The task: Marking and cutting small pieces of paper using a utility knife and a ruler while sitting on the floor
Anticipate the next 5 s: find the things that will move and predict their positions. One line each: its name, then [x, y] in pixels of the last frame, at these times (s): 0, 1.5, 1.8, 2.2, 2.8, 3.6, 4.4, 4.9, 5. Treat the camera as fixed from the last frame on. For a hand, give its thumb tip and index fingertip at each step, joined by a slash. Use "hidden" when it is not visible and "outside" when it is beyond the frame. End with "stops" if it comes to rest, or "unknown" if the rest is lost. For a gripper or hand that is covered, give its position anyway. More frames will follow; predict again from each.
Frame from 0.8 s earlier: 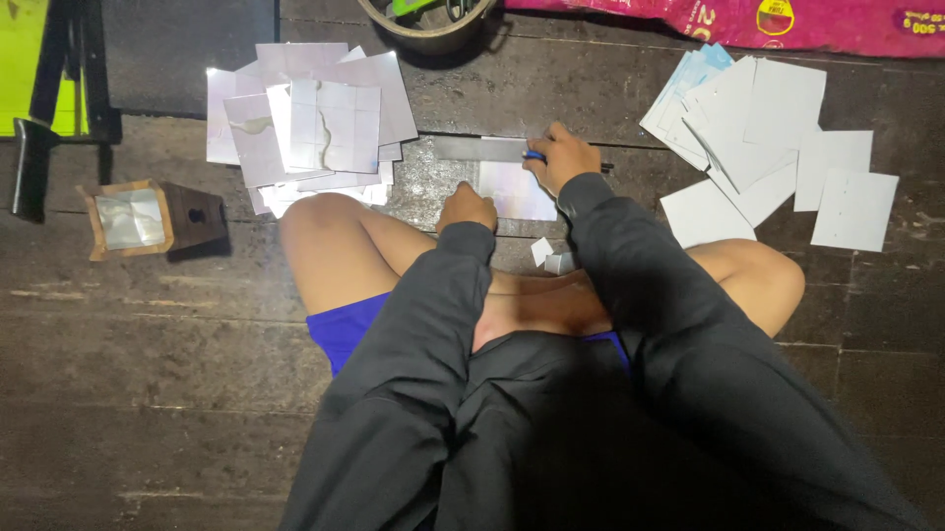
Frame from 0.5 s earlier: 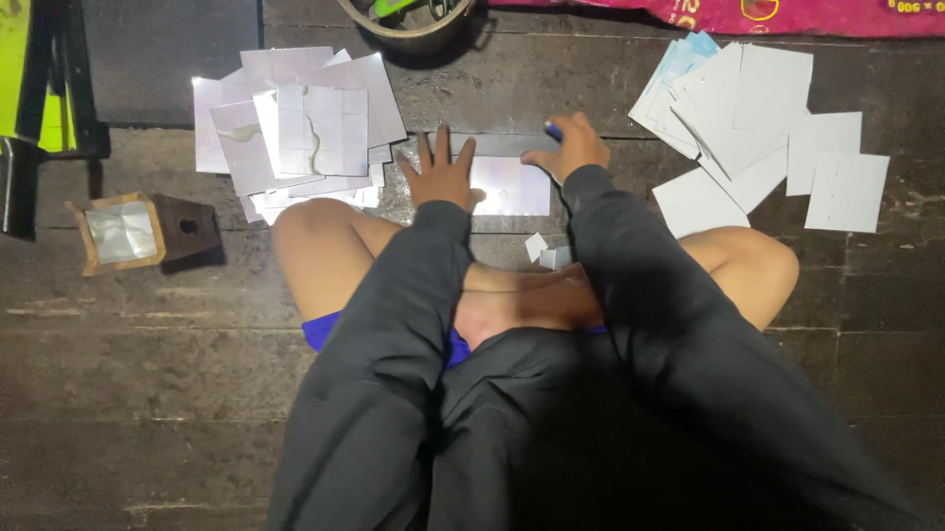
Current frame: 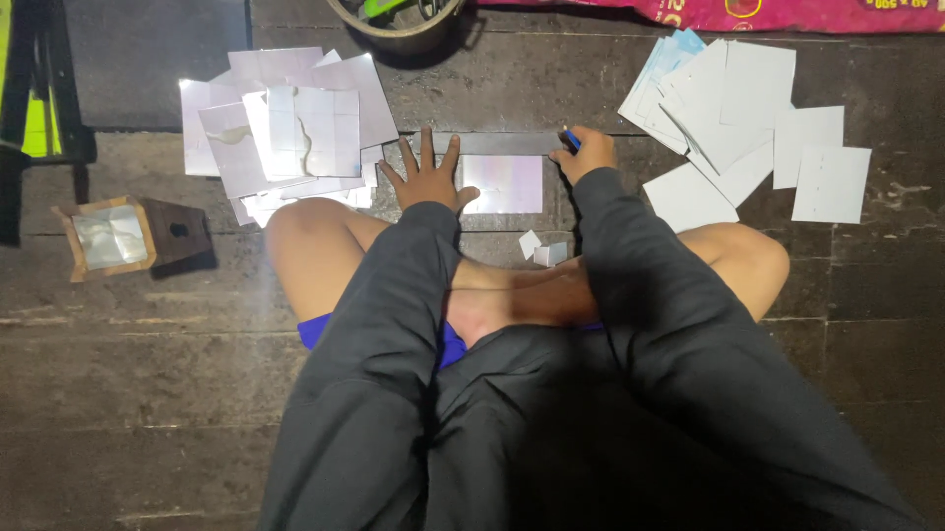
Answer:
metal ruler: [484, 143] [466, 142] [465, 144] [467, 143] [470, 143] [572, 121] [565, 133] stops
blue utility knife: [571, 140] [548, 134] [496, 164] [477, 153] [555, 144] [593, 134] [715, 133] [740, 100] [732, 104]
shiny square paper sheet: [502, 177] [502, 177] [502, 177] [502, 177] [502, 177] [503, 170] [325, 117] stops
left hand: [477, 189]/[454, 137] [476, 180]/[460, 134] [477, 181]/[461, 134] [475, 181]/[466, 134] [484, 183]/[467, 133] [498, 195]/[456, 139] [353, 154]/[325, 133] [355, 157]/[332, 137] [355, 159]/[331, 139]
right hand: [555, 152]/[565, 140] [552, 140]/[558, 129] [500, 168]/[498, 162] [484, 160]/[479, 155] [575, 143]/[576, 146] [568, 153]/[597, 137] [701, 131]/[734, 126] [706, 106]/[749, 88] [710, 113]/[742, 91]

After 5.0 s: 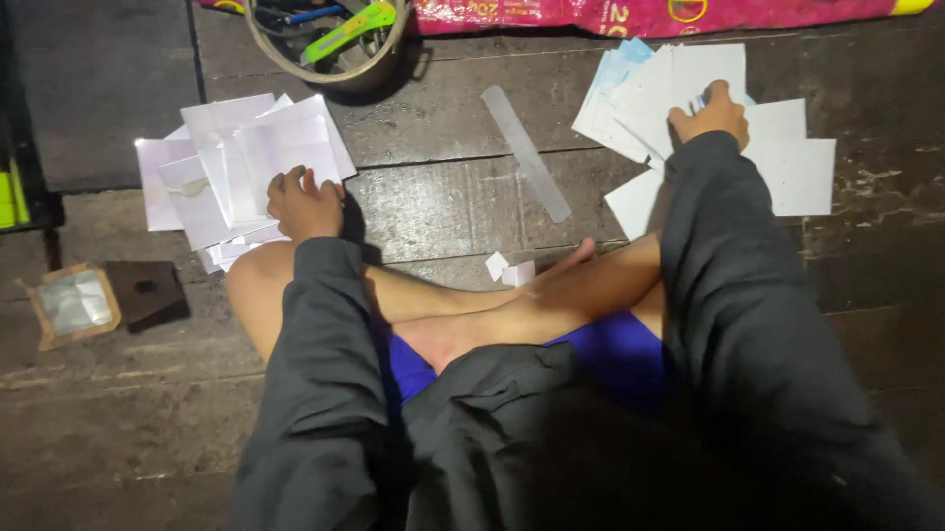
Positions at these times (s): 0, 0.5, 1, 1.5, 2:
blue utility knife: [700, 105] [762, 69] [539, 183] [531, 182] [566, 160]
shiny square paper sheet: [291, 153] [292, 137] [312, 136] stops
square paper sheet with white back: [709, 81] [710, 47] [485, 185] [485, 180] [489, 178]
left hand: [328, 187]/[303, 169] [320, 180]/[307, 158] [456, 214]/[455, 209] [458, 202]/[446, 203] [453, 214]/[447, 201]
right hand: [678, 115]/[709, 92] [755, 69]/[752, 54] [527, 199]/[526, 204] [516, 191]/[532, 183] [563, 182]/[580, 164]

